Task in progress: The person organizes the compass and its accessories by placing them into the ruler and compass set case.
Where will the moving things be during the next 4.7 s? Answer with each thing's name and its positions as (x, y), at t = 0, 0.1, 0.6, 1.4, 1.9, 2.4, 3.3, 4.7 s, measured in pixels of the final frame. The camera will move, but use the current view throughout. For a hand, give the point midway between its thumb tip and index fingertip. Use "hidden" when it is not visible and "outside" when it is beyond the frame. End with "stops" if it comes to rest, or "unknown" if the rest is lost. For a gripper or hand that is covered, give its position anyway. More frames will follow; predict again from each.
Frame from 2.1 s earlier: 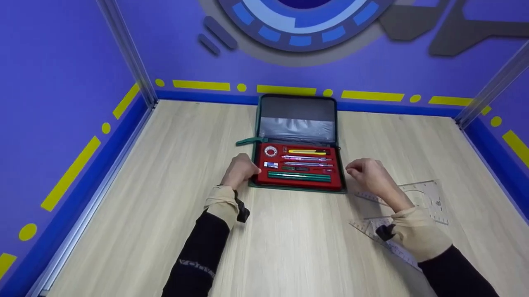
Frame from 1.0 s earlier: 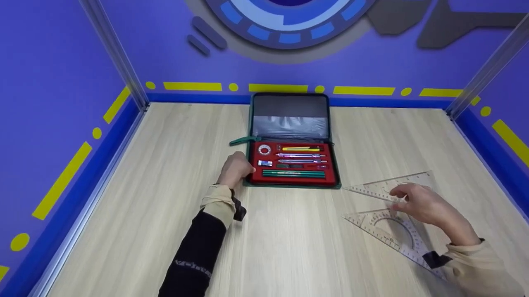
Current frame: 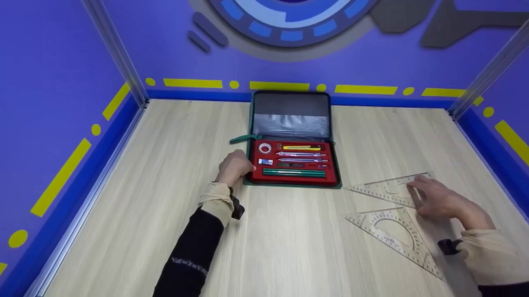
clear narrow set square: (398, 189) (397, 187) (394, 185) (395, 173) (397, 170) (400, 169) (401, 171) (403, 172)
right hand: (417, 201) (414, 199) (409, 191) (411, 181) (416, 181) (421, 185) (420, 182) (429, 186)

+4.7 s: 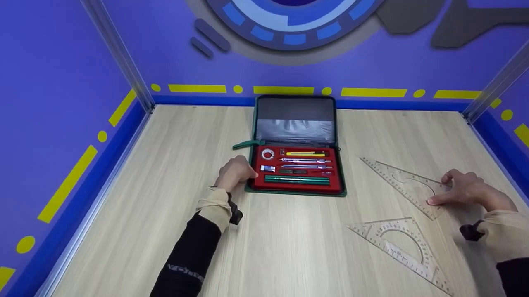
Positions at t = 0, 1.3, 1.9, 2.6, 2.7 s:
clear narrow set square: (409, 183) (408, 176) (409, 163) (398, 145) (389, 137)
left hand: (255, 178) (253, 164) (254, 131) (259, 118) (261, 117)
right hand: (441, 195) (448, 173) (447, 161) (434, 141) (428, 135)

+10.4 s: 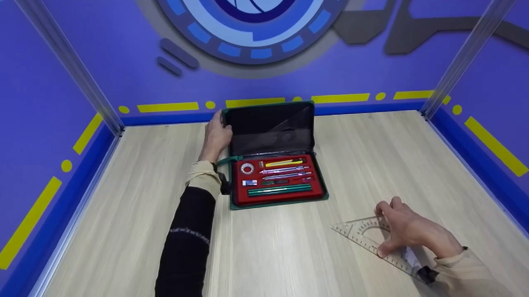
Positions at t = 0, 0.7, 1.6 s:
clear set square with protractor cutout: (378, 237) (383, 225) (342, 143)
right hand: (379, 236) (385, 209) (358, 130)

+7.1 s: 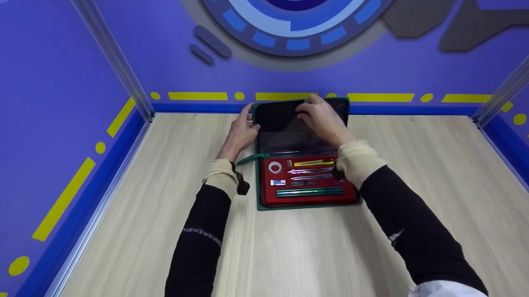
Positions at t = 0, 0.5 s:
right hand: (300, 115) (347, 108)

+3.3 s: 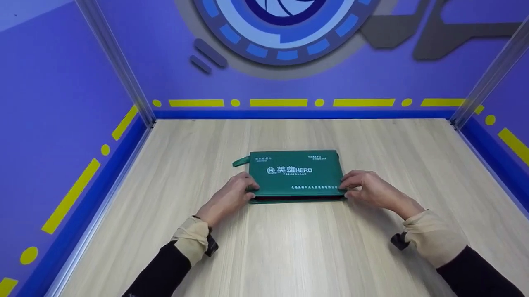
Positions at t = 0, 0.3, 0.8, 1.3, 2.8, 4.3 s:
left hand: (260, 195) (261, 195) (262, 196) (271, 197) stops
right hand: (346, 195) (346, 197) (344, 198) (343, 184) (340, 160) (358, 203)

